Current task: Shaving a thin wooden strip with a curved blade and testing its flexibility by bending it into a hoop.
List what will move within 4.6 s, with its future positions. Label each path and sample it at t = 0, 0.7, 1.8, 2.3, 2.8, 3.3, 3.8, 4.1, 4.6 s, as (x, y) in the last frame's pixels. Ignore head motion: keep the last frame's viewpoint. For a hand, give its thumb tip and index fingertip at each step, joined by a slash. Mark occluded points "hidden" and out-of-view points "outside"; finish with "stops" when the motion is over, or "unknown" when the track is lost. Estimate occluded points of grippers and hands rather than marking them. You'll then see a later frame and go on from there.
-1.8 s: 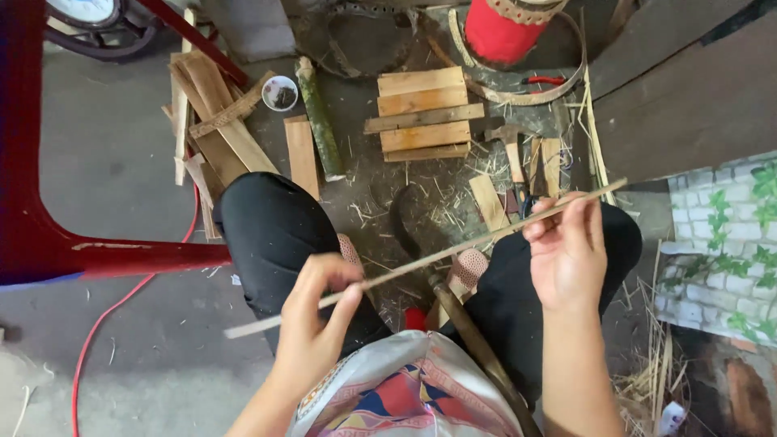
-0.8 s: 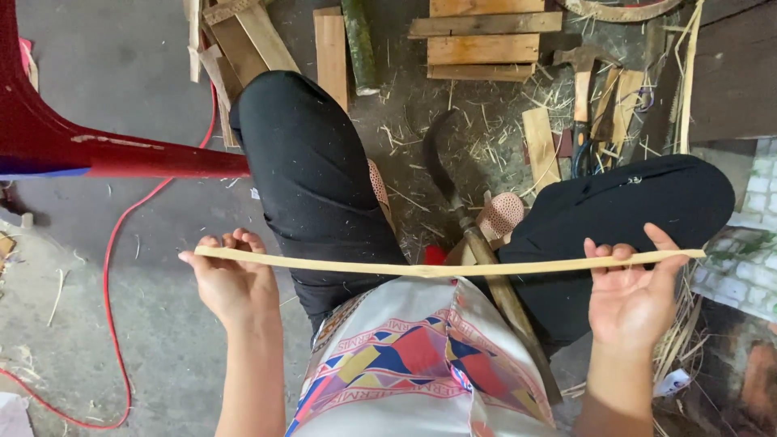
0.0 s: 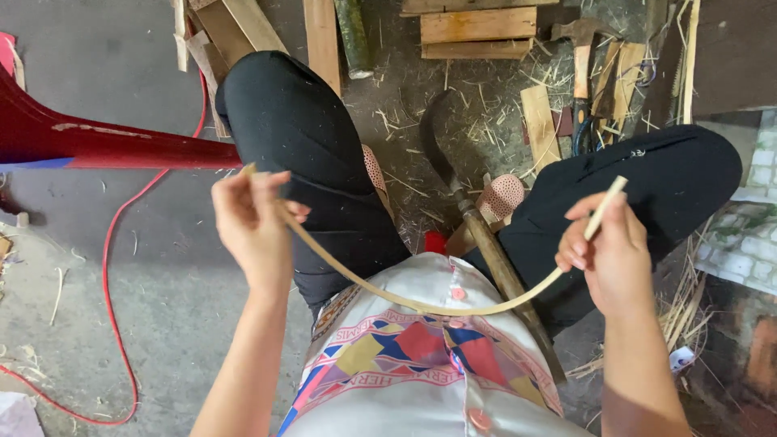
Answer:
thin bamboo strip: (431, 310) (433, 324) (431, 326) (436, 326) (444, 334) (447, 336) (450, 337) (455, 336) (460, 337)
left hand: (263, 180)/(252, 177) (383, 193)/(402, 179) (413, 208)/(435, 211) (428, 212)/(444, 205) (429, 219)/(432, 209) (425, 221)/(449, 187) (436, 218)/(477, 186) (424, 187)/(442, 169) (438, 215)/(464, 187)
right hand: (622, 193)/(579, 212) (500, 228)/(492, 212) (469, 226)/(455, 215) (483, 215)/(469, 201) (487, 213)/(467, 198) (491, 217)/(474, 207) (489, 223)/(484, 215) (474, 246)/(471, 242) (506, 209)/(515, 174)

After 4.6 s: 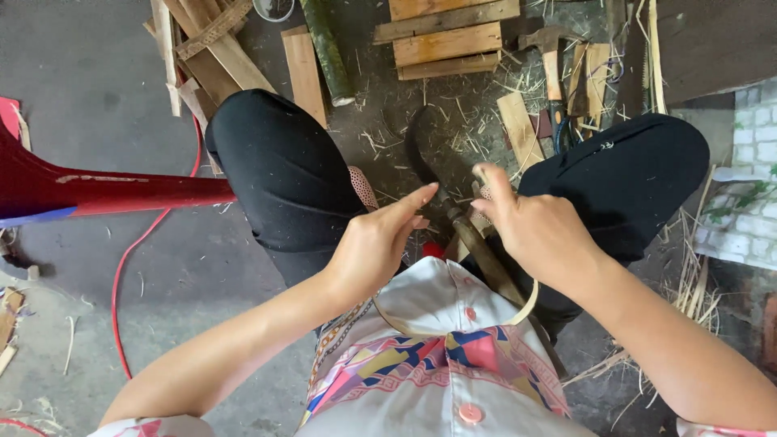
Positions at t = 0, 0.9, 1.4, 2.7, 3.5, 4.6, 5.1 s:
thin bamboo strip: (447, 334) (447, 334) (445, 335) (449, 250) (565, 119) (489, 124) (474, 125)
left hand: (413, 218)/(433, 188) (424, 215)/(435, 206) (441, 213)/(437, 195) (424, 100)/(413, 69) (477, 230)/(477, 224) (408, 125)/(395, 123) (424, 131)/(407, 115)
right hand: (479, 205)/(485, 170) (470, 228)/(438, 204) (465, 227)/(452, 203) (535, 109)/(509, 65) outside (497, 131)/(528, 105) (470, 133)/(519, 124)

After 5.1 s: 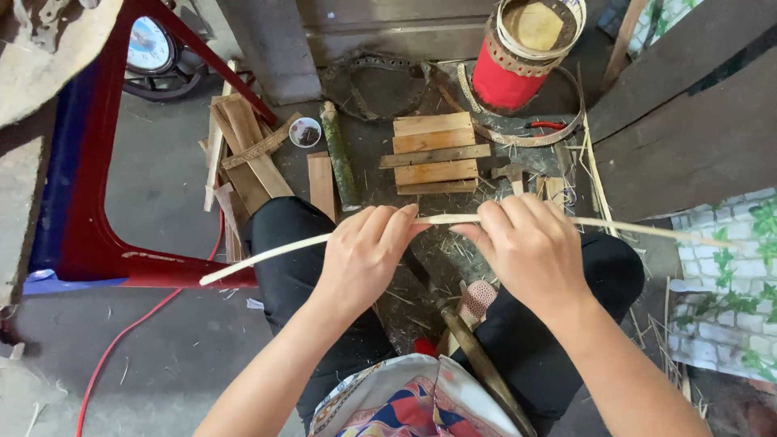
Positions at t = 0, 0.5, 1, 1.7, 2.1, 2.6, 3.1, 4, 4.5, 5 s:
thin bamboo strip: (459, 218) (443, 219) (366, 207) (347, 224) (439, 244) (425, 293) (385, 295) (392, 258) (414, 292) (412, 323)
curved sickle with wooden handle: (448, 313) (448, 313) (445, 318) (489, 327) (409, 332) (394, 373) (446, 314) (446, 332) (398, 366) (380, 392)
left hand: (424, 220)/(413, 208) (407, 223)/(400, 220) (337, 246)/(342, 252) (336, 275)/(354, 253) (380, 302)/(403, 291) (347, 348)/(350, 354) (300, 375)/(330, 350) (346, 315)/(373, 288) (361, 345)/(355, 359) (332, 370)/(341, 368)
right hand: (456, 224)/(490, 220) (442, 220)/(473, 219) (410, 262)/(429, 243) (501, 302)/(466, 279) (398, 352)/(398, 331) (380, 388)/(387, 365) (439, 333)/(444, 295) (435, 350)/(413, 321) (398, 365)/(377, 364) (383, 402)/(366, 389)

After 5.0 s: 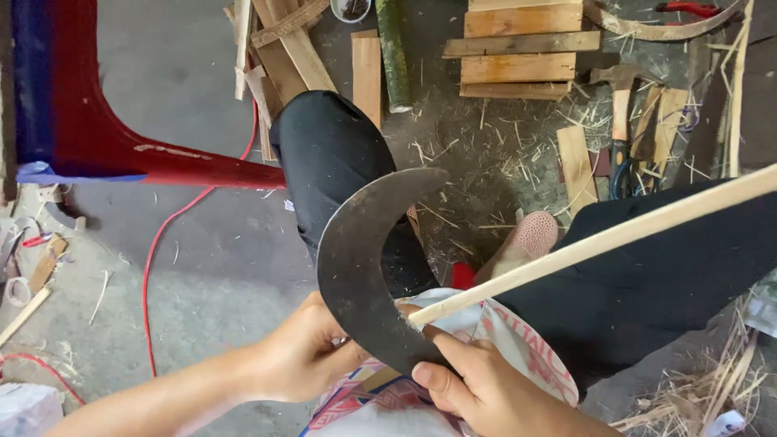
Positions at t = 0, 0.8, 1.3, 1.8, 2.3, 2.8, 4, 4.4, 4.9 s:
thin bamboo strip: (467, 299) (476, 275) (470, 283) (477, 271) (480, 264) (481, 287) (482, 258) (478, 247) (500, 200)
curved sickle with wooden handle: (419, 354) (426, 342) (423, 348) (464, 291) (436, 340) (429, 348) (460, 316) (470, 283) (494, 314)
left hand: (369, 341)/(380, 341) (392, 331)/(399, 336) (380, 343)/(412, 305) (371, 338)/(398, 303) (402, 320)/(436, 291) (382, 341)/(384, 351) (385, 324)/(417, 303) (378, 318)/(412, 293) (409, 293)/(428, 262)
right hand: (423, 372)/(404, 350) (424, 355)/(411, 346) (423, 360)/(410, 350) (466, 332)/(481, 339) (438, 357)/(435, 363) (430, 368)/(415, 350) (465, 337)/(447, 313) (478, 331)/(489, 330) (498, 327)/(476, 319)

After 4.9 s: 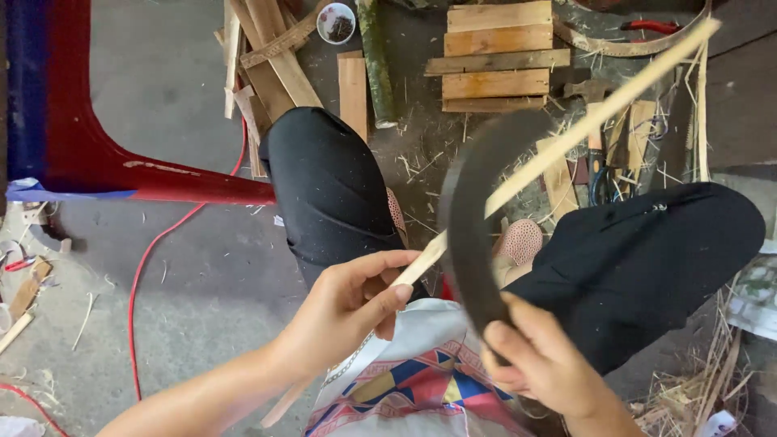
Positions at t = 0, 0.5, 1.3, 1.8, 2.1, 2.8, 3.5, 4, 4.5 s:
thin bamboo strip: (492, 204) (498, 236) (486, 302) (465, 281) (487, 283) (489, 280) (487, 316) (473, 297) (494, 282)
curved sickle with wooden handle: (489, 316) (444, 327) (417, 370) (515, 317) (427, 354) (458, 335) (416, 375) (517, 330) (435, 359)
left hand: (405, 294)/(424, 265) (414, 313)/(443, 299) (380, 378)/(418, 356) (359, 361)/(404, 326) (389, 362)/(402, 364) (388, 356)/(430, 322) (376, 387)/(400, 387) (390, 358)/(432, 321) (401, 353)/(436, 307)
right hand: (493, 329)/(472, 321) (442, 339)/(438, 350) (425, 382)/(419, 388) (521, 337)/(502, 336) (435, 372)/(423, 377) (464, 350)/(455, 361) (428, 385)/(404, 362) (525, 353)/(493, 333) (440, 372)/(432, 387)

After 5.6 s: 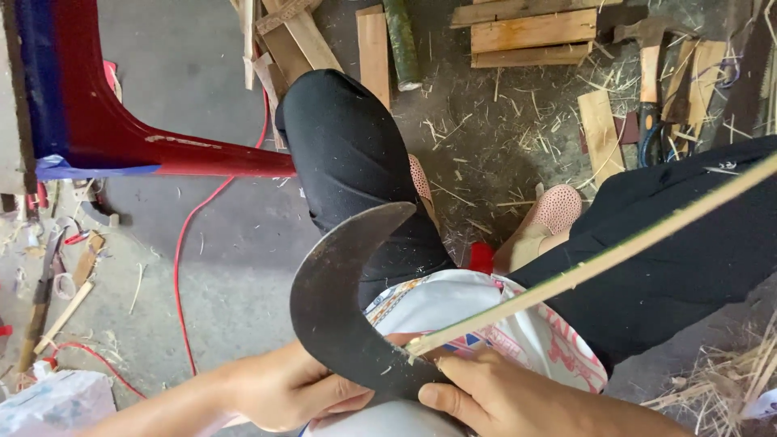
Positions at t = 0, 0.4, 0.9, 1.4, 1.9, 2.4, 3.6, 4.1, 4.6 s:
thin bamboo strip: (480, 320) (441, 251) (505, 288) (497, 286) (510, 279) (495, 328) (512, 286) (480, 299) (514, 258)
curved sickle with wooden handle: (407, 379) (516, 311) (444, 345) (449, 338) (442, 341) (411, 376) (437, 349) (522, 311) (444, 343)
left hand: (362, 383)/(338, 409) (350, 337)/(393, 296) (412, 351)/(455, 326) (386, 373)/(422, 357) (410, 349)/(411, 358) (373, 387)/(376, 397) (401, 354)/(424, 351) (359, 370)/(404, 336) (409, 343)/(443, 313)
right hand: (432, 395)/(421, 389) (521, 328)/(501, 332) (452, 362)/(440, 360) (472, 367)/(459, 333) (453, 359)/(443, 366) (432, 390)/(402, 354) (448, 364)/(440, 371) (527, 332)/(502, 328) (454, 364)/(432, 343)

